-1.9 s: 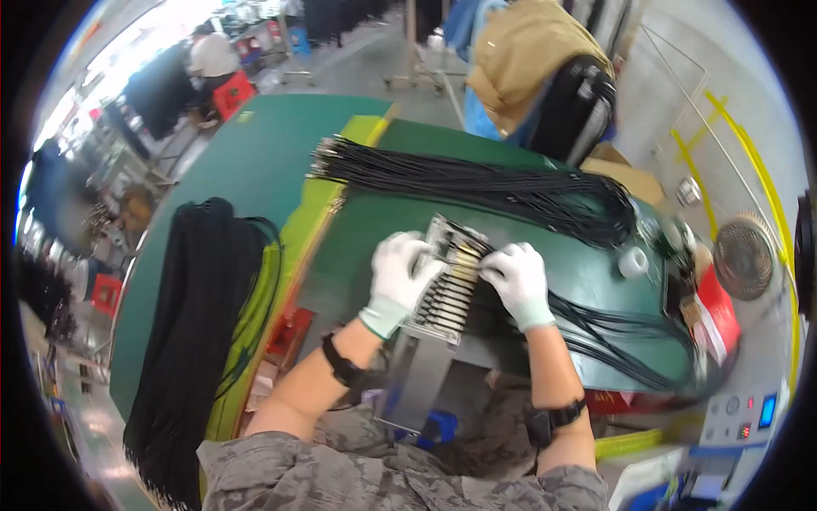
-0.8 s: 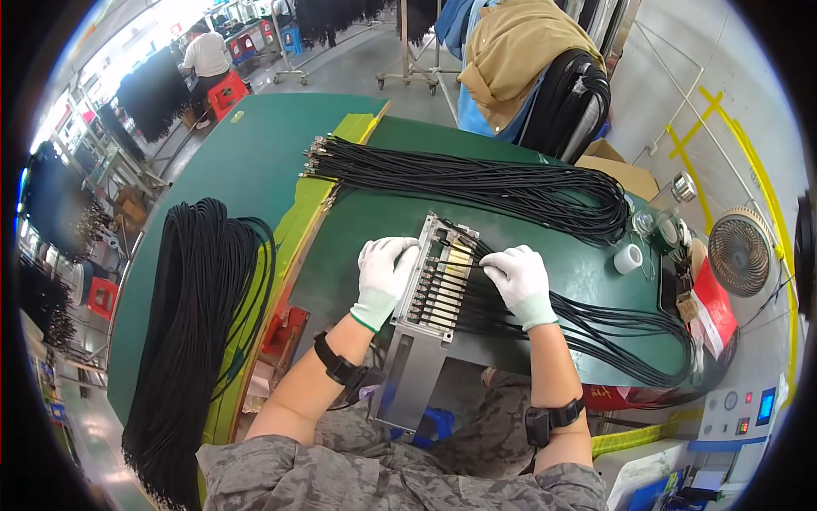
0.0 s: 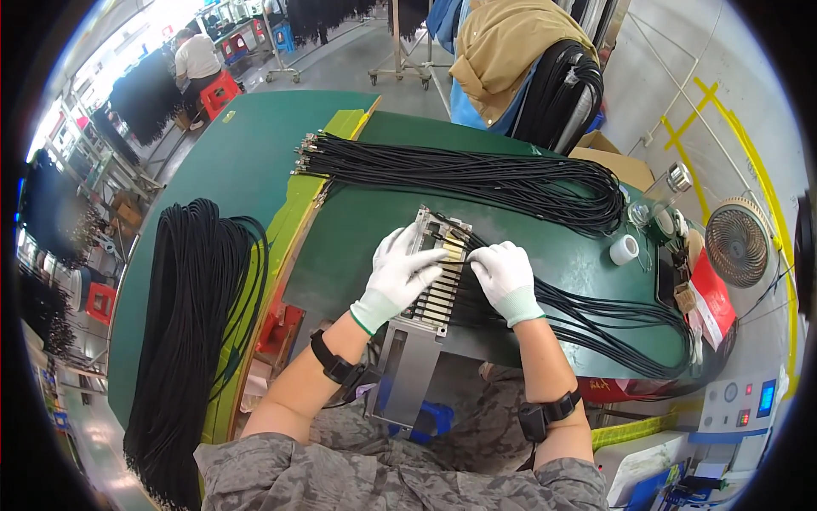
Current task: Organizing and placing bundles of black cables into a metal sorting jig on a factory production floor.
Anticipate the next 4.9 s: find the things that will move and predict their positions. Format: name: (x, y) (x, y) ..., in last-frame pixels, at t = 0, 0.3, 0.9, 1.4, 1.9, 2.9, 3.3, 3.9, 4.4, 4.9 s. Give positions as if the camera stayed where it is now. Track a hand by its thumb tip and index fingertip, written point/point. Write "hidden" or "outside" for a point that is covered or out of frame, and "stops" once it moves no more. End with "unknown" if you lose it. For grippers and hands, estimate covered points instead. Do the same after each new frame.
left hand: (435, 269)/(439, 251) (441, 275)/(446, 257) (417, 247)/(412, 245) (407, 241)/(405, 245) (404, 238)/(405, 233) (441, 275)/(446, 256) (442, 274)/(447, 256) (427, 243)/(425, 241) (423, 243)/(422, 241) (410, 232)/(410, 227)
right hand: (473, 264)/(472, 261) (474, 255)/(477, 249) (473, 260)/(478, 254) (476, 258)/(479, 254) (480, 256)/(480, 254) (482, 248)/(485, 246) (480, 255)/(485, 252) (467, 261)/(472, 256) (461, 262)/(464, 253) (478, 250)/(477, 246)

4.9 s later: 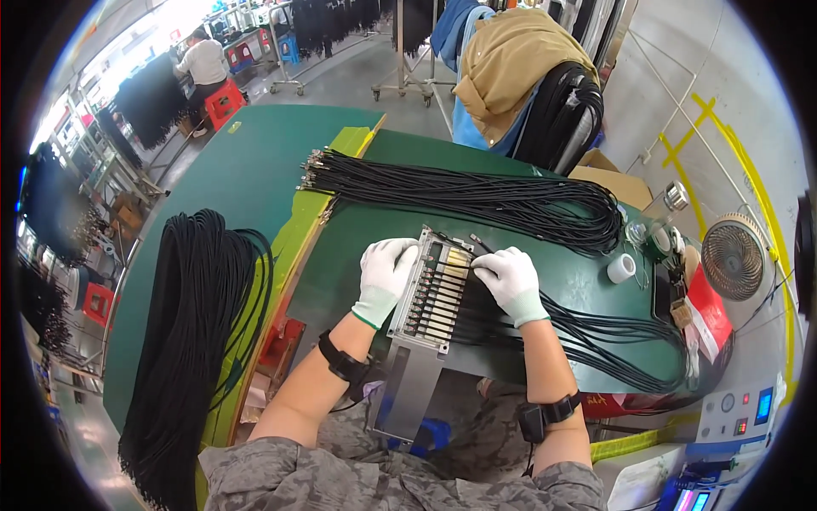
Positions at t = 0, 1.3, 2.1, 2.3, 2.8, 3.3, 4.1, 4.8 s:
left hand: (412, 251)/(412, 246) (451, 288)/(451, 268) (418, 249)/(415, 245) (414, 249)/(416, 245) (436, 266)/(438, 251) (441, 270)/(439, 254) (418, 246)/(412, 247) (412, 243)/(411, 240)

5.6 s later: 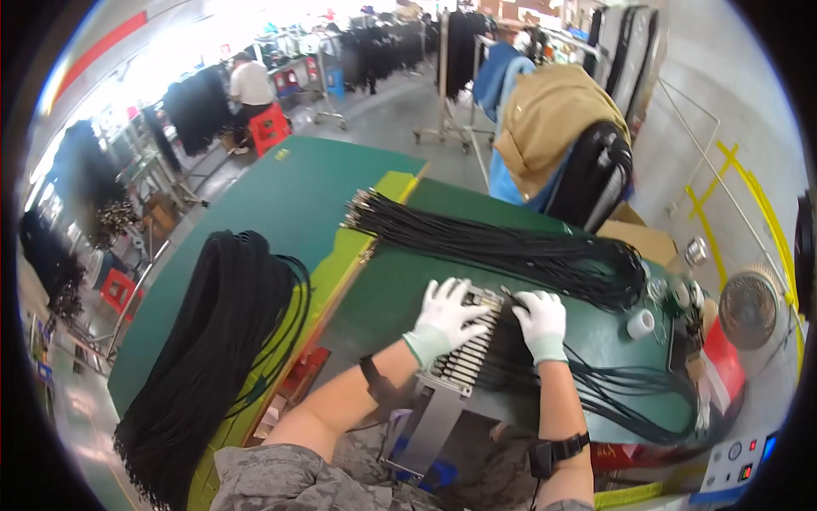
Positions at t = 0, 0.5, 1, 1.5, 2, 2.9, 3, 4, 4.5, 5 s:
left hand: (482, 330)/(484, 308) (483, 308)/(483, 296) (481, 316)/(479, 312) (466, 298)/(464, 295) (473, 317)/(469, 311) (455, 292)/(456, 285) (455, 291)/(456, 285) (438, 310)/(443, 300) (424, 331)/(428, 321) (418, 330)/(422, 325)
right hand: (518, 308)/(520, 300) (519, 307)/(518, 300) (490, 324)/(492, 316) (498, 320)/(502, 315) (490, 327)/(495, 325) (519, 309)/(519, 307) (518, 309)/(518, 306) (509, 323)/(498, 301) (442, 437)/(420, 419) (518, 344)/(525, 318)

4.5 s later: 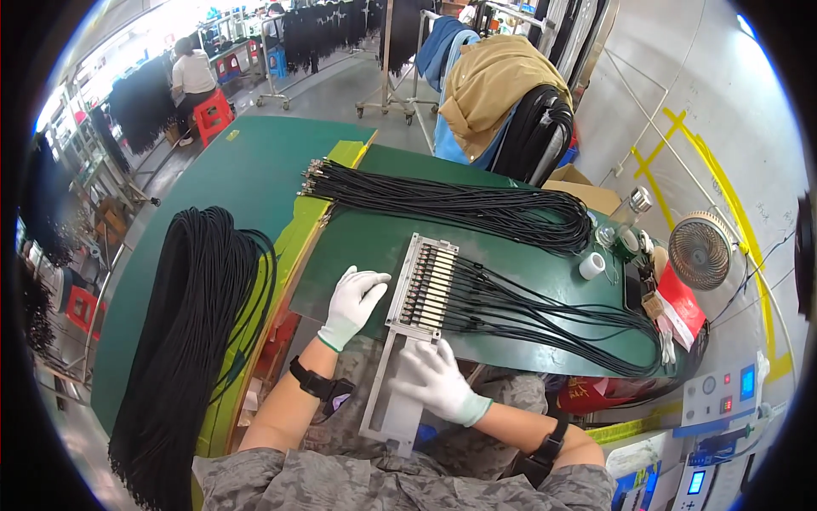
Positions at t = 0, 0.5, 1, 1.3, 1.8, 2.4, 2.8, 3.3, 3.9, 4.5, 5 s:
metal cable jig with hinged lid: (424, 290) (426, 282) (426, 282) (426, 282) (426, 282) (426, 282) (426, 282) (416, 258) (751, 407) outside (562, 465)
metal cable jig with hinged lid: hidden hidden outside outside outside (543, 378) (454, 326) (431, 320) (455, 290) (445, 287) (478, 314)
small bundle of black cables: (562, 319) (562, 319) (562, 319) (562, 319) (562, 319) (562, 319) (562, 319) (562, 319) (629, 436) outside (478, 367)
small bundle of black cables: hidden hidden outside outside outside (533, 443) (509, 401) (438, 377) (472, 366) (472, 371) (475, 372)
left hand: (382, 287)/(385, 278) (376, 287)/(379, 282) (354, 272)/(359, 271) (345, 267)/(351, 265) (342, 262)/(347, 259) (471, 404)/(488, 372) (421, 358)/(433, 341) (396, 343)/(407, 329) (410, 282)/(423, 282) (395, 275)/(400, 268) (536, 468)/(545, 457)
right hand: (417, 389)/(393, 372) (473, 289)/(476, 266) (629, 506)/(634, 507) outside outside (599, 374)/(592, 375) (471, 264)/(483, 249) (397, 226)/(423, 218) unknown

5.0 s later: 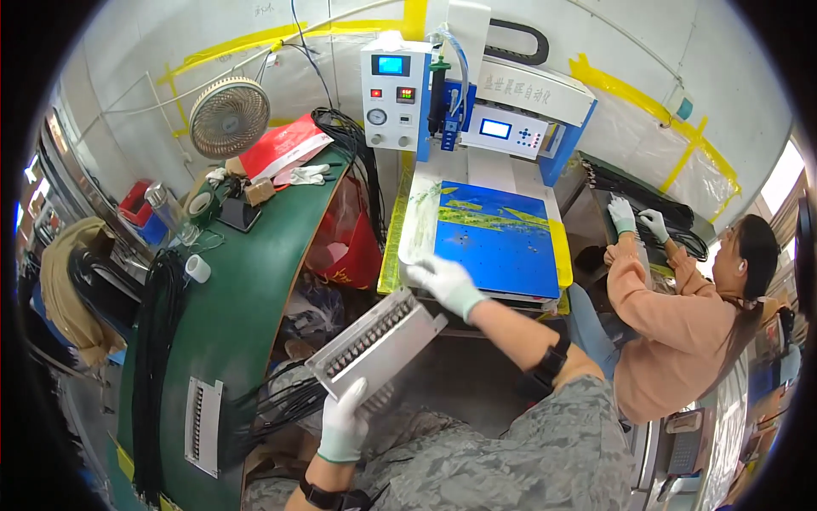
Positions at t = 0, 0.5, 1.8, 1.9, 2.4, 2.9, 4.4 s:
metal cable jig with hinged lid: (377, 345) (351, 370) (355, 377) (368, 373) (516, 215) (518, 221) (516, 222)
small bundle of black cables: (283, 396) (272, 398) (275, 399) (282, 399) (492, 306) (517, 296) (505, 313)
left hand: (366, 383)/(367, 359) (335, 405)/(336, 383) (340, 414)/(339, 392) (346, 410)/(344, 387) (332, 418)/(339, 399) (317, 441)/(323, 426) (317, 454)/(330, 446)
right hand: (415, 270)/(419, 261) (504, 234)/(518, 218) (428, 307)/(425, 293) (403, 333)/(398, 326) (543, 208)/(538, 217) (537, 210)/(546, 214) (541, 213)/(544, 223)

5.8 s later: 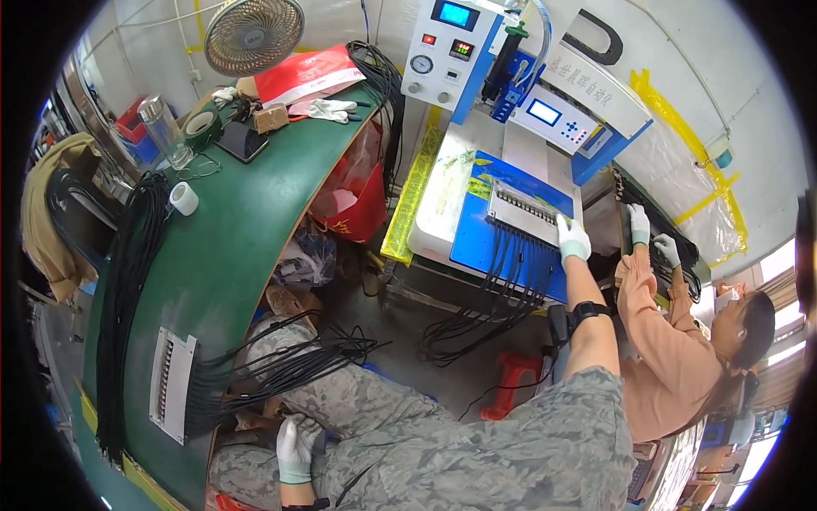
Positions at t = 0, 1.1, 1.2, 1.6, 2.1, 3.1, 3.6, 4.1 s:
metal cable jig with hinged lid: (171, 385) (171, 385) (171, 385) (174, 381) (150, 476) (177, 385) (177, 379) (163, 407)
small bundle of black cables: (281, 370) (281, 370) (281, 370) (281, 370) (281, 370) (220, 392) (229, 400) (231, 417)
left hand: (287, 423)/(299, 415) (213, 437)/(200, 420) (204, 438)/(180, 427) (220, 417)/(187, 409) (165, 454)/(143, 438) (207, 413)/(165, 396) (206, 413)/(164, 396) (249, 440)/(225, 394)
right hand: (560, 217)/(570, 223) (358, 225)/(350, 220) (268, 264)/(266, 260) (203, 310)/(219, 306) (159, 429)/(148, 407) (239, 404)/(238, 403) (265, 417)/(272, 423) (280, 428)/(282, 428)

